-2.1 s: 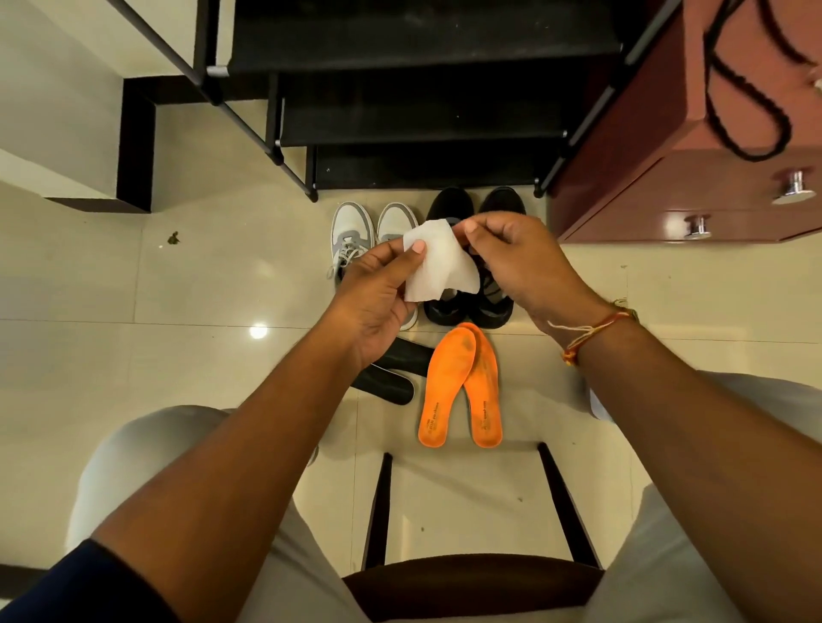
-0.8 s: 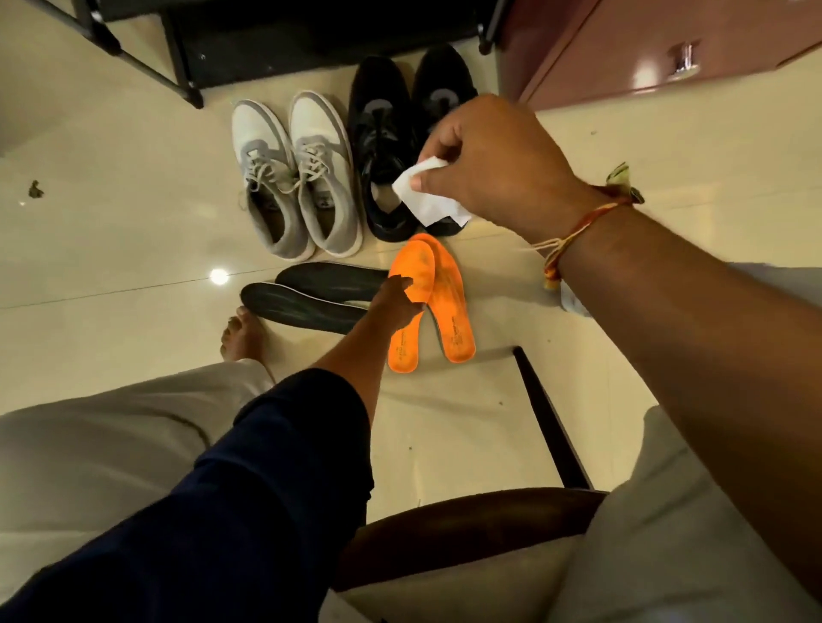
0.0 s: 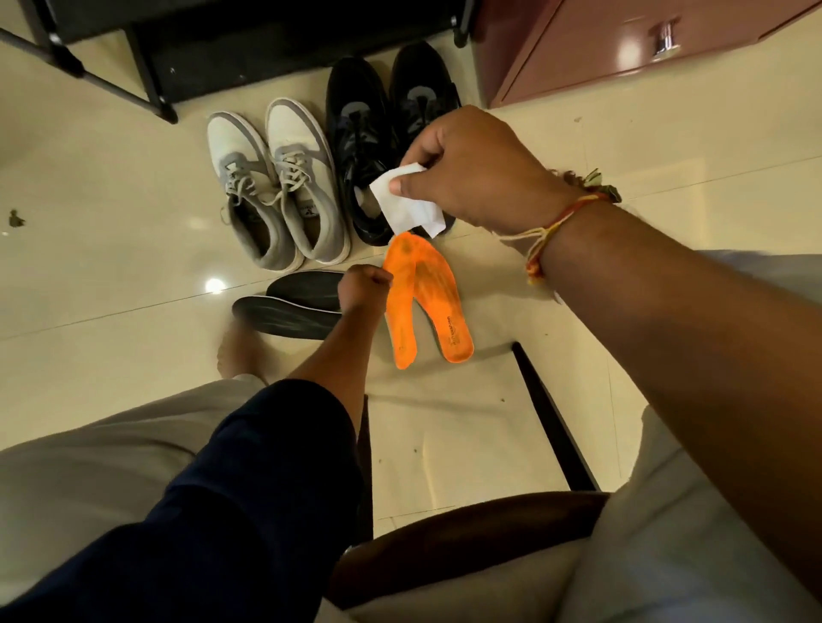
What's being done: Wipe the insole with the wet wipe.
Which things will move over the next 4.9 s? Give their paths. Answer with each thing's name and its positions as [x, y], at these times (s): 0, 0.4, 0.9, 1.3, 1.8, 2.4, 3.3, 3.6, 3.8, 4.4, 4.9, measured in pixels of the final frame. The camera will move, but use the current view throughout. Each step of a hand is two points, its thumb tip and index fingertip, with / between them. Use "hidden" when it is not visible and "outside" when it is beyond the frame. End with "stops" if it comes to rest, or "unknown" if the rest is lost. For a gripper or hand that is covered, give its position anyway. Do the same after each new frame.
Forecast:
white wet wipe: [405, 202] [372, 60] outside outside outside outside outside outside outside [150, 6] outside
orange insole: [401, 301] [384, 232] [243, 173] [220, 106] [258, 137] [268, 152] [267, 121] [267, 120] [284, 130] [240, 87] [238, 76]
left hand: [382, 284]/[393, 280] [308, 173]/[282, 143] outside outside outside outside/[293, 8] outside outside outside outside outside
right hand: [388, 177]/[401, 175] [351, 28]/[368, 22] outside outside outside outside outside outside outside [176, 27]/outside outside

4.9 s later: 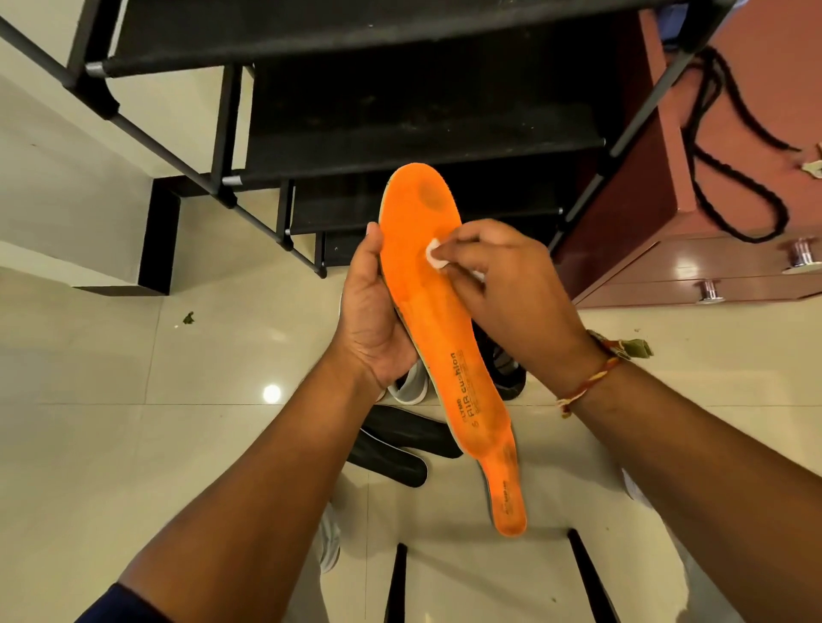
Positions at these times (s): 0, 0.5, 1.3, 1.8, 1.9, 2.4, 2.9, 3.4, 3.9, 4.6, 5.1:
white wet wipe: [439, 256] [454, 244] [430, 259] [388, 329] [398, 314] [408, 289] [443, 253] [448, 251] [415, 276] [413, 286] [432, 268]
orange insole: [439, 311] [440, 312] [443, 319] [422, 304] [430, 307] [426, 294] [427, 285] [437, 284] [433, 252] [423, 240] [421, 244]
left hand: [374, 234]/[436, 240] [374, 235]/[436, 237] [397, 244]/[453, 252] [372, 231]/[437, 246] [379, 235]/[441, 252] [369, 231]/[443, 244] [364, 231]/[433, 233] [375, 232]/[441, 238] [376, 230]/[442, 242] [364, 225]/[436, 237] [364, 227]/[433, 233]
right hand: [443, 270]/[433, 251] [458, 259]/[450, 242] [442, 275]/[432, 255] [407, 339]/[387, 330] [415, 321]/[395, 313] [424, 303]/[408, 290] [456, 272]/[446, 256] [460, 262]/[450, 247] [425, 293]/[413, 277] [429, 301]/[415, 289] [445, 278]/[436, 267]

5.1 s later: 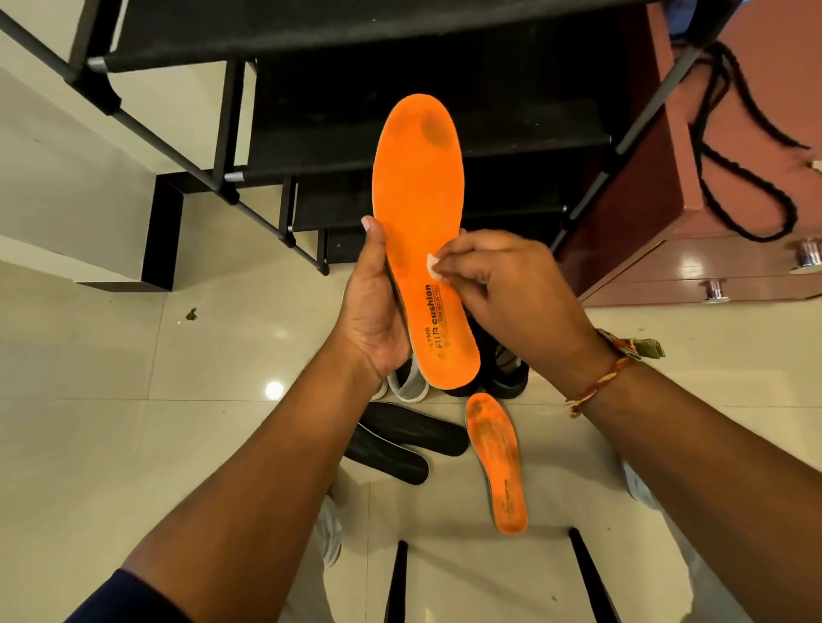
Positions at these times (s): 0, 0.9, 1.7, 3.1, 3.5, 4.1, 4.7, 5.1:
white wet wipe: [434, 266] [451, 267] [431, 270] [457, 240] [597, 166] [564, 180] [579, 176] [488, 215]
orange insole: [424, 241] [427, 224] [430, 219] [478, 256] [497, 283] [479, 266] [476, 267] [485, 270]
left hand: [366, 224]/[435, 231] [377, 224]/[439, 231] [385, 228]/[451, 237] [439, 250]/[491, 262] [461, 269]/[506, 286] [437, 249]/[487, 262] [435, 250]/[477, 262] [450, 256]/[489, 277]
right hand: [448, 276]/[439, 265] [443, 270]/[438, 257] [441, 278]/[432, 265] [469, 251]/[459, 238] [596, 171]/[592, 152] [563, 187]/[559, 170] [582, 177]/[576, 161] [498, 222]/[487, 211]

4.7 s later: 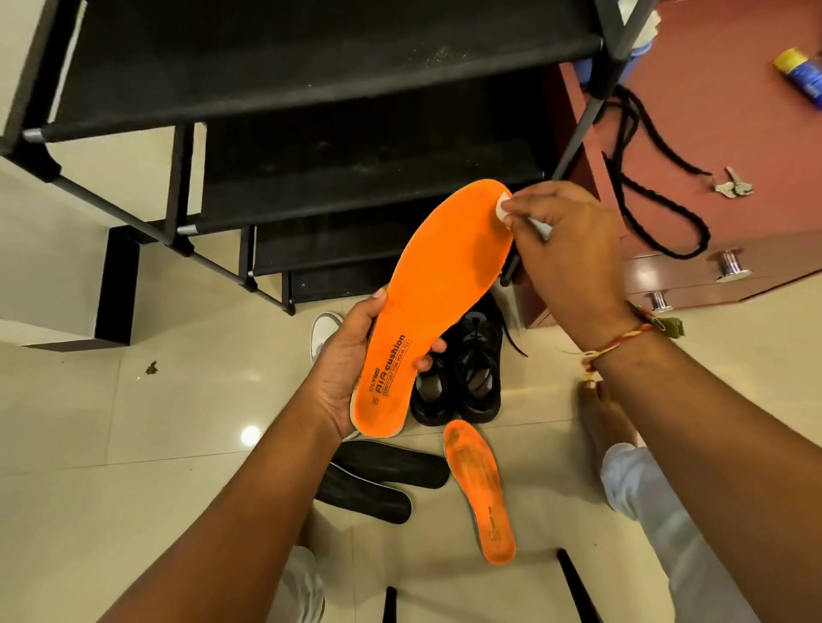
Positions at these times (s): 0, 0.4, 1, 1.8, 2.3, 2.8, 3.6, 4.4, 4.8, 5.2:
white wet wipe: [512, 214] [432, 256] [343, 382] [504, 209] [338, 394] [495, 228] [483, 424] [492, 456] [495, 456] [502, 447]
orange insole: [428, 304] [428, 314] [327, 269] [432, 318] [358, 281] [423, 326] [436, 534] [442, 487] [461, 513] [461, 513]
left hand: [386, 292]/[429, 299] [401, 296]/[442, 312] [307, 261]/[368, 266] [405, 300]/[433, 300] [337, 273]/[392, 288] [396, 306]/[430, 309] [421, 510]/[423, 499] [424, 498]/[407, 494] unknown
right hand: [515, 215]/[508, 201] [442, 262]/[431, 252] [361, 391]/[344, 382] [503, 212]/[495, 200] [352, 404]/[336, 397] [497, 235]/[490, 228] [475, 419]/[475, 417] [483, 449]/[484, 450] [488, 453]/[488, 452] [492, 438]/[495, 437]

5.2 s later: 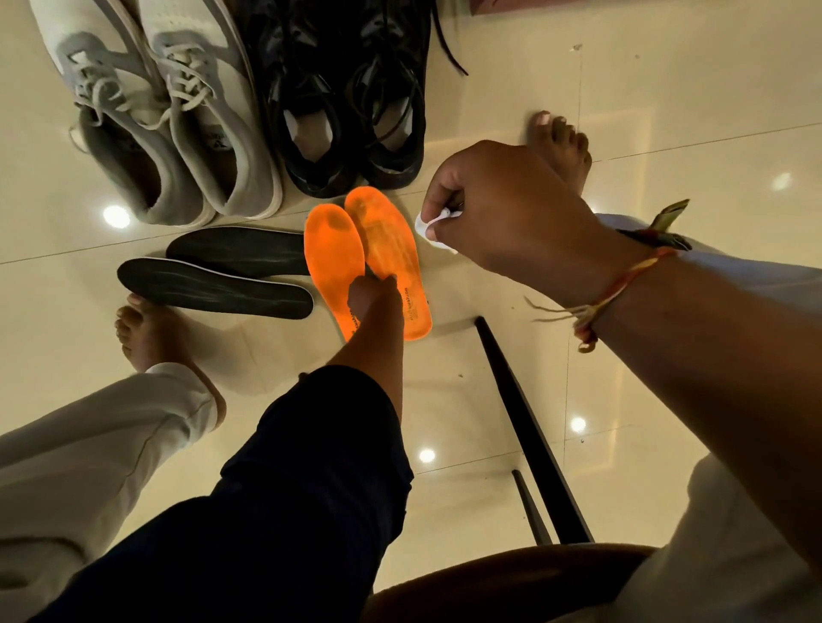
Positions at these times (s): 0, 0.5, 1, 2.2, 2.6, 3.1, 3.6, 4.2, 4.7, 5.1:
white wet wipe: [434, 230] [418, 187] outside hidden hidden hidden hidden hidden hidden hidden
orange insole: [412, 283] [434, 292] [319, 125] [256, 127] [218, 82] [279, 123] [278, 109] [279, 133] [231, 52] [223, 23]
right hand: [419, 218]/[423, 215] [409, 171]/[416, 165] outside unknown

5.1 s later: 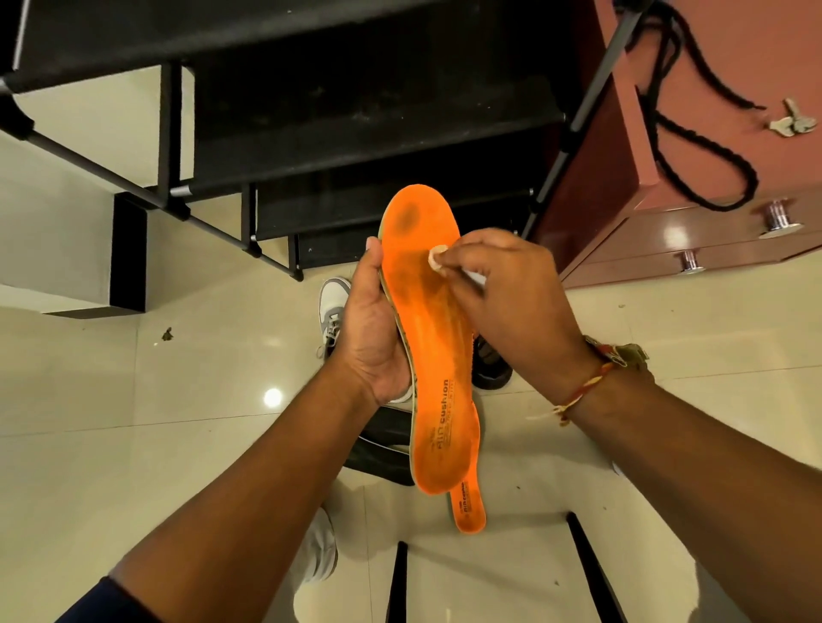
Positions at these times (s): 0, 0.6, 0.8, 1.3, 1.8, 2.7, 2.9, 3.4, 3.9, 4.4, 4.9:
white wet wipe: [444, 261] [434, 269] [381, 320] [386, 317] [387, 314] [433, 283] [441, 269] [383, 307] [379, 307] [373, 316] [368, 316]
orange insole: [434, 339] [428, 327] [411, 322] [402, 312] [405, 312] [395, 299] [404, 277] [385, 263] [379, 255] [367, 248] [350, 241]
left hand: [371, 246]/[446, 253] [351, 240]/[436, 243] [334, 237]/[418, 240] [322, 236]/[401, 231] [322, 235]/[404, 229] [297, 227]/[389, 216] [337, 230]/[424, 232] [323, 235]/[419, 230] [312, 232]/[411, 225] [299, 227]/[401, 220] [280, 220]/[381, 208]
right hand: [441, 267]/[437, 254] [437, 275]/[431, 262] [388, 328]/[379, 319] [395, 323]/[384, 312] [397, 316]/[387, 305] [425, 277]/[422, 271] [438, 267]/[435, 259] [390, 315]/[377, 301] [393, 315]/[378, 304] [387, 325]/[372, 314] [382, 330]/[367, 316]

